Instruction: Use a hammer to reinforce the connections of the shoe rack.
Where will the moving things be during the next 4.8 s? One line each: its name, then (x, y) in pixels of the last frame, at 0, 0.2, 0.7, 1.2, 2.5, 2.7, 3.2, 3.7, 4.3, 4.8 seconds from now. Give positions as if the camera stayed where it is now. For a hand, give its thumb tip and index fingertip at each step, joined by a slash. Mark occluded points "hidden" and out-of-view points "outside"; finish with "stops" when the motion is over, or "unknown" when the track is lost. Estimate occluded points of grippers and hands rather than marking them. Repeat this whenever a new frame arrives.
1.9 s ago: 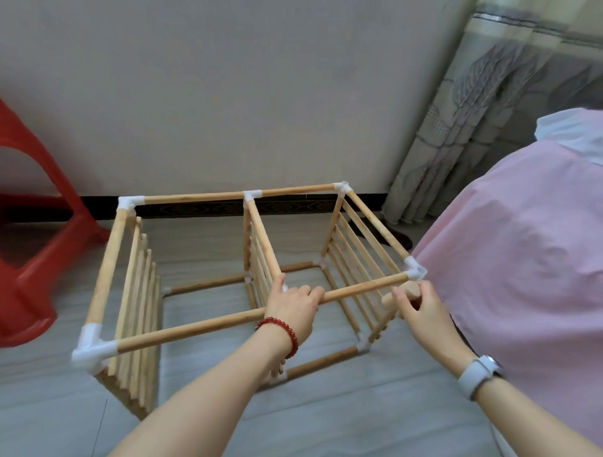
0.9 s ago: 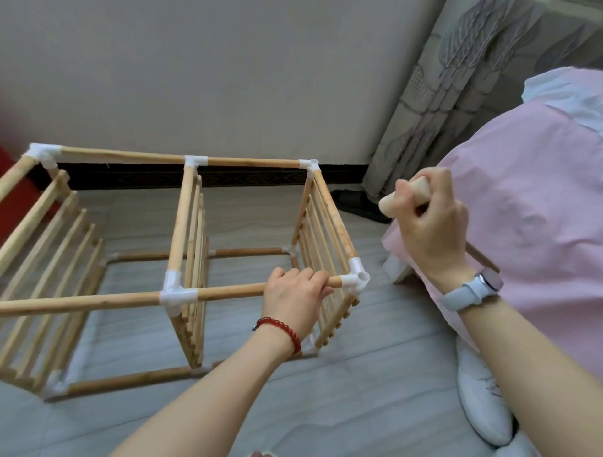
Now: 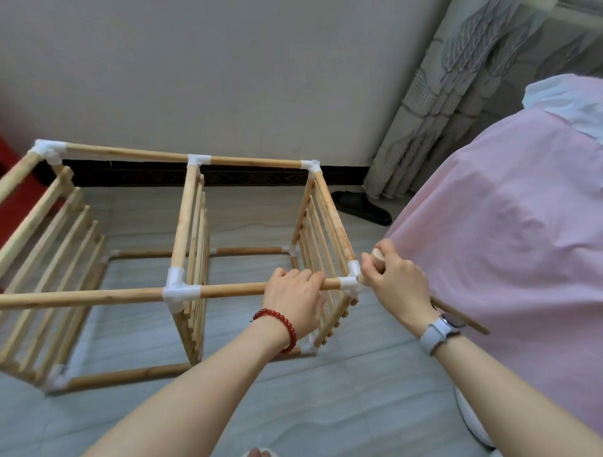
wooden slatted shoe rack: (188, 269) (183, 266) (162, 259) (155, 266) (170, 261) (182, 277) (175, 291) (175, 291) (175, 291) (188, 282)
small wooden mallet: (403, 278) (352, 278) (208, 282) (172, 266) (233, 196) (223, 214) (205, 191) (158, 207) (175, 218) (216, 181)
left hand: (328, 285)/(327, 270) (271, 288)/(273, 257) (131, 308)/(127, 298) (128, 295)/(134, 272) (68, 178)/(76, 172) (86, 204)/(100, 196) (160, 193)/(168, 187) (124, 193)/(135, 203) (143, 188)/(157, 188) (141, 199)/(146, 208)
right hand: (365, 255)/(376, 258) (315, 256)/(330, 250) (147, 263)/(177, 257) (109, 253)/(135, 256) (182, 178)/(186, 172) (192, 204)/(195, 196) (182, 177)/(182, 171) (196, 221)/(204, 219) (186, 225)/(194, 216) (184, 175)/(193, 171)

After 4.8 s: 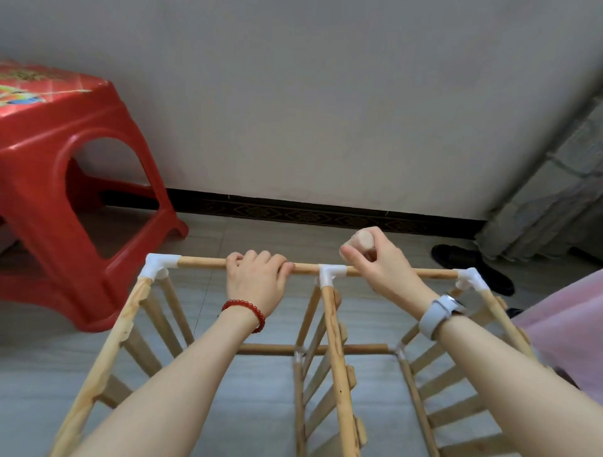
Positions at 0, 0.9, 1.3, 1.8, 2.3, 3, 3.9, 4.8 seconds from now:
wooden slatted shoe rack: (325, 363) (316, 355) (312, 350) (280, 356) (294, 382) outside (329, 354) (327, 356)
small wooden mallet: (374, 256) (353, 268) (283, 234) (177, 231) (183, 251) (335, 315) (557, 243) (554, 277)
left hand: (286, 260)/(284, 265) (286, 262)/(281, 269) (210, 249)/(204, 226) (151, 284)/(153, 303) (152, 275)/(143, 291) (285, 271)/(303, 310) (428, 301)/(425, 259) (434, 306)/(429, 270)
right hand: (341, 247)/(348, 241) (318, 241)/(326, 238) (245, 214)/(255, 213) (118, 221)/(136, 215) (149, 229)/(154, 238) (391, 350)/(389, 335) (577, 293)/(558, 288) (578, 327)/(563, 331)

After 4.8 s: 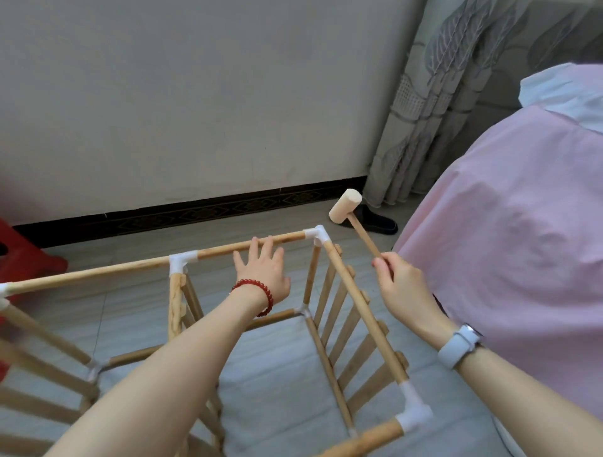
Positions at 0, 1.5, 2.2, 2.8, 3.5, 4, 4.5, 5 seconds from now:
wooden slatted shoe rack: (193, 349) (195, 351) (190, 371) (181, 339) (197, 307) (200, 306) (182, 313) (176, 315)
small wooden mallet: (355, 222) (425, 342) (327, 306) (229, 290) (271, 240) (245, 297) outside (23, 398)
left hand: (288, 272)/(282, 241) (367, 338)/(357, 332) (289, 352)/(288, 322) (145, 397)/(131, 391) (188, 330)/(179, 332) (191, 329)/(185, 330) (32, 408)/(30, 396) (28, 408)/(37, 400)
right hand: (375, 257)/(368, 263) (450, 372)/(448, 378) (346, 351)/(339, 365) (248, 320)/(245, 333) (271, 309)/(266, 323) (266, 333)/(265, 352) outside (57, 410)/(89, 408)

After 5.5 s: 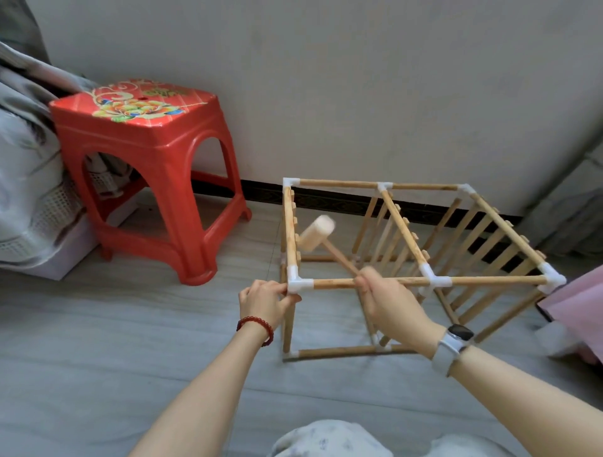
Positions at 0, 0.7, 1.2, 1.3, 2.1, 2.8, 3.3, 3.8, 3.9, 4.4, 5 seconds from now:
wooden slatted shoe rack: (398, 266) (401, 259) (394, 264) (394, 261) (400, 266) (404, 272) (411, 277) (398, 278) (396, 276) (370, 275) (366, 280)
small wooden mallet: (332, 249) (504, 260) (573, 284) (575, 279) outside outside (517, 198) (450, 188) (455, 177) (394, 187) (400, 170)
left hand: (299, 287)/(295, 289) (427, 274)/(428, 262) (486, 279)/(478, 277) (488, 272)/(479, 270) (505, 210)/(478, 217) (498, 212)/(474, 215) (425, 211)/(422, 198) (352, 187)/(355, 184) (349, 188)/(351, 186) (314, 215)/(314, 214) (313, 211)/(314, 217)
right hand: (353, 275)/(358, 289) (496, 285)/(491, 282) (558, 286)/(551, 279) (559, 283)/(550, 275) outside/(599, 242) outside (523, 228)/(514, 221) (455, 216)/(448, 215) (457, 209)/(448, 211) (402, 208)/(397, 215) (397, 206)/(395, 209)

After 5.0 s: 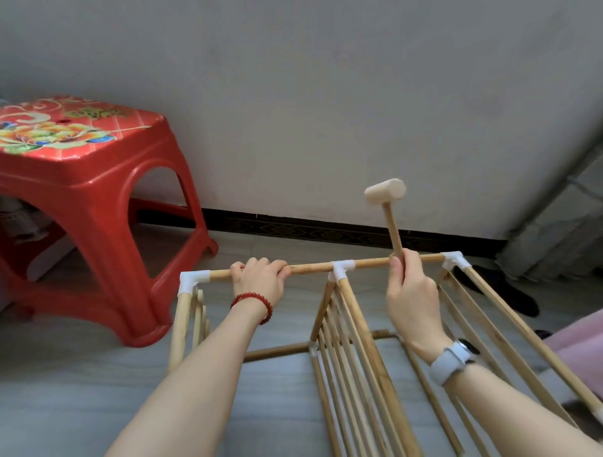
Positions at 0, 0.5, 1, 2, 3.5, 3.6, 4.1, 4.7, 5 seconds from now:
wooden slatted shoe rack: (353, 358) (355, 368) (335, 379) (367, 373) (415, 389) (415, 389) (429, 377) (442, 364) (449, 358)
small wooden mallet: (390, 216) (292, 240) (200, 233) (314, 284) (299, 384) (312, 343) outside (570, 356) outside
left hand: (284, 262)/(285, 266) (218, 276)/(206, 255) (186, 301)/(192, 304) (231, 300)/(220, 266) (251, 393)/(230, 343) (246, 391)/(232, 343) (410, 372)/(408, 337) (417, 365)/(421, 368) (518, 357)/(513, 339)
right hand: (388, 262)/(385, 264) (309, 262)/(307, 270) (224, 267)/(226, 267) (343, 318)/(337, 328) (339, 413)/(343, 419) (347, 408)/(346, 406) outside/(600, 397) (575, 426)/(567, 436) outside

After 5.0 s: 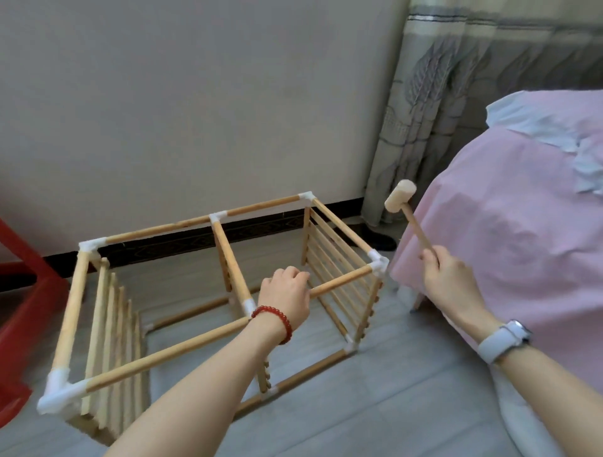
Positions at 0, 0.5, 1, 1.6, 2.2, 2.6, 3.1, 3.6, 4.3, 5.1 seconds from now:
wooden slatted shoe rack: (240, 302) (258, 283) (248, 277) (172, 268) (85, 305) (95, 312) (82, 320) (82, 315) (96, 286) (124, 353)
small wooden mallet: (410, 216) (401, 264) (435, 258) (322, 76) (242, 128) (298, 92) outside (306, 77) (142, 153) (311, 117)
left hand: (309, 281)/(311, 270) (357, 271)/(352, 271) (351, 261)/(343, 265) (174, 169)/(184, 188) (229, 259)/(235, 275) (203, 238)/(202, 196) (195, 237)/(201, 187) (193, 240)/(199, 187) (8, 222)/(17, 202) (243, 244)/(238, 198)
right hand: (427, 247)/(420, 253) (424, 286)/(423, 295) (435, 287)/(425, 297) (310, 131)/(303, 145) (260, 182)/(246, 203) (346, 142)/(338, 174) (353, 140)/(354, 169) (324, 184)/(328, 206) (170, 219)/(172, 199) (359, 170)/(352, 204)

